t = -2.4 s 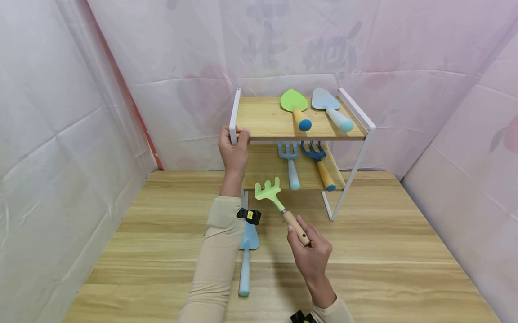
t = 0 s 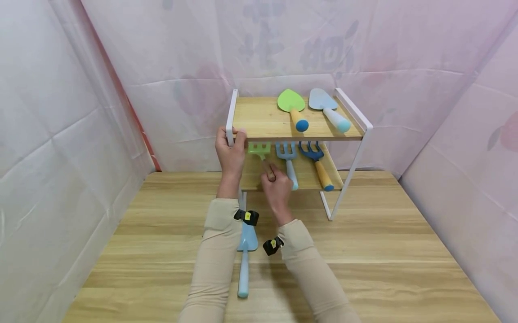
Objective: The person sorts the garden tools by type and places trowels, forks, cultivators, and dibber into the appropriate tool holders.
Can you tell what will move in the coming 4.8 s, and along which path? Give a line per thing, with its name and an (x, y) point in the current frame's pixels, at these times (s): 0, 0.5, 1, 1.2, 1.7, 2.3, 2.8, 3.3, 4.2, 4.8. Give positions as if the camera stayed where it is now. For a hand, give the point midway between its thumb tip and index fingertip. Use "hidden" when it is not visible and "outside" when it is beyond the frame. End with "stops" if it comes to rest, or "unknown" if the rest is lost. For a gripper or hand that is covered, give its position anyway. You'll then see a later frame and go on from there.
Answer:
right hand: (272, 170) (268, 171) (270, 172) (269, 173) (263, 173) (259, 180) (259, 181) (262, 184) (267, 230) (254, 265)

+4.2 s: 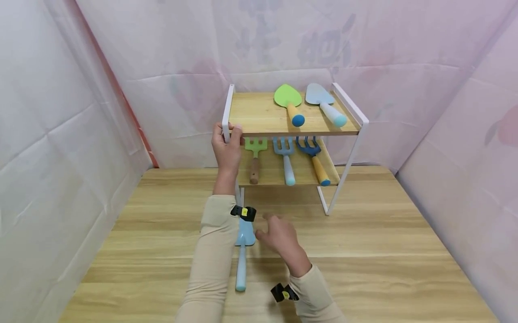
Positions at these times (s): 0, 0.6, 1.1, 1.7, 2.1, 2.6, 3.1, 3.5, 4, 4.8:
light blue trowel: (243, 250) (243, 250) (243, 250) (245, 248) (250, 238) (250, 230) (263, 230) (276, 225) (280, 220) (282, 206)
right hand: (264, 226) (251, 260) (246, 271) (257, 262) (260, 242) (262, 237) (278, 240) (293, 237) (300, 237) (304, 225)

